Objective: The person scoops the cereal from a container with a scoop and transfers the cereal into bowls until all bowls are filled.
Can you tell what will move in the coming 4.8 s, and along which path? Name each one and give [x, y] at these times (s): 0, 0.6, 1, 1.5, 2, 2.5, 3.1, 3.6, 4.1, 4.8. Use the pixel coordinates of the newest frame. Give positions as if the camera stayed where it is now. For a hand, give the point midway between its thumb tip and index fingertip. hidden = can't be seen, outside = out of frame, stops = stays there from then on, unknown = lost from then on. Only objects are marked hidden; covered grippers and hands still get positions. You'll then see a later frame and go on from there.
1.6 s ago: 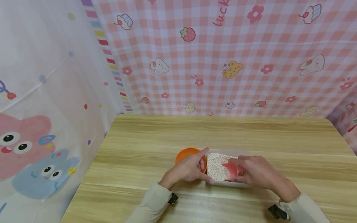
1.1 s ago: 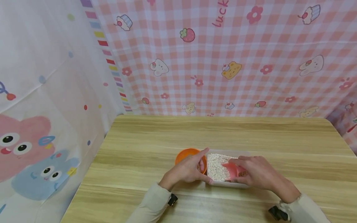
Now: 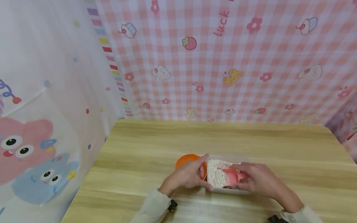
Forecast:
pink plastic scoop: [232, 176] [232, 175] [233, 174] [233, 173] [233, 172] [232, 172] [232, 171] [232, 171] [233, 170] [232, 164]
left hand: [209, 167] [209, 167] [209, 167] [203, 161] [189, 157] [185, 163] stops
right hand: [227, 175] [228, 174] [229, 173] [229, 171] [229, 170] [230, 170] [229, 170] [229, 170] [230, 170] [230, 162]

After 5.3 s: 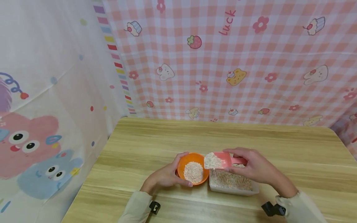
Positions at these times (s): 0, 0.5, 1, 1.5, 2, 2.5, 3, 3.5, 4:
pink plastic scoop: [224, 160] [216, 159] [208, 160] [206, 161] [204, 162] [204, 164] [203, 163] [211, 160] [237, 165]
right hand: [222, 159] [214, 158] [206, 159] [203, 160] [200, 161] [200, 162] [201, 159] [209, 159] [235, 164]

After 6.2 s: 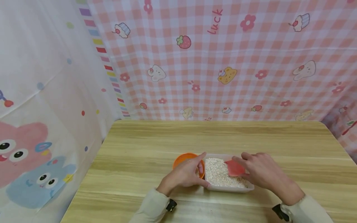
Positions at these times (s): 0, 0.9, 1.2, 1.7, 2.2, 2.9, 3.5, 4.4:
pink plastic scoop: [237, 167] [232, 173] [231, 173] [231, 173] [230, 172] [230, 170] stops
left hand: [207, 166] [207, 166] [207, 166] [207, 166] [206, 166] [207, 166] [205, 163] [185, 159]
right hand: [232, 167] [222, 172] [222, 172] [223, 172] [227, 170] [227, 169] stops

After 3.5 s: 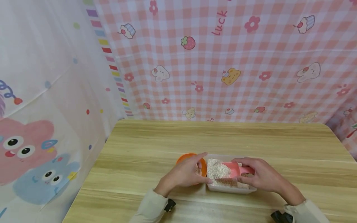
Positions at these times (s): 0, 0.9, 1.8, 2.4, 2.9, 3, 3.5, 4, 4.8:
pink plastic scoop: [233, 170] [234, 170] [233, 169] [233, 169] [233, 168] [233, 168] [233, 168] [234, 165] [227, 158]
left hand: [208, 163] [187, 159] [187, 164] stops
right hand: [229, 168] [230, 167] [230, 167] [230, 167] [230, 166] [230, 166] [230, 166] [231, 164] [224, 157]

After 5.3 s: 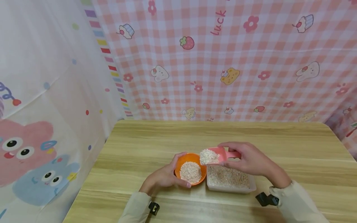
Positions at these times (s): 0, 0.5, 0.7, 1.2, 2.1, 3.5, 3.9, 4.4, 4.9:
pink plastic scoop: [219, 155] [214, 154] [213, 154] [211, 155] [211, 156] [204, 166] [207, 164] [216, 160] [236, 165]
right hand: [216, 155] [211, 153] [210, 153] [209, 153] [210, 154] [202, 165] [205, 163] [214, 159] [232, 163]

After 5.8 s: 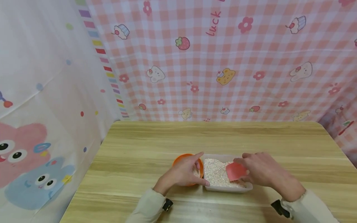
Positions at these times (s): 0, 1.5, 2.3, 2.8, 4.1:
pink plastic scoop: [237, 170] [227, 174] [226, 174] [225, 173] [228, 174]
right hand: [234, 169] [222, 174] [217, 174] [218, 173] [225, 172]

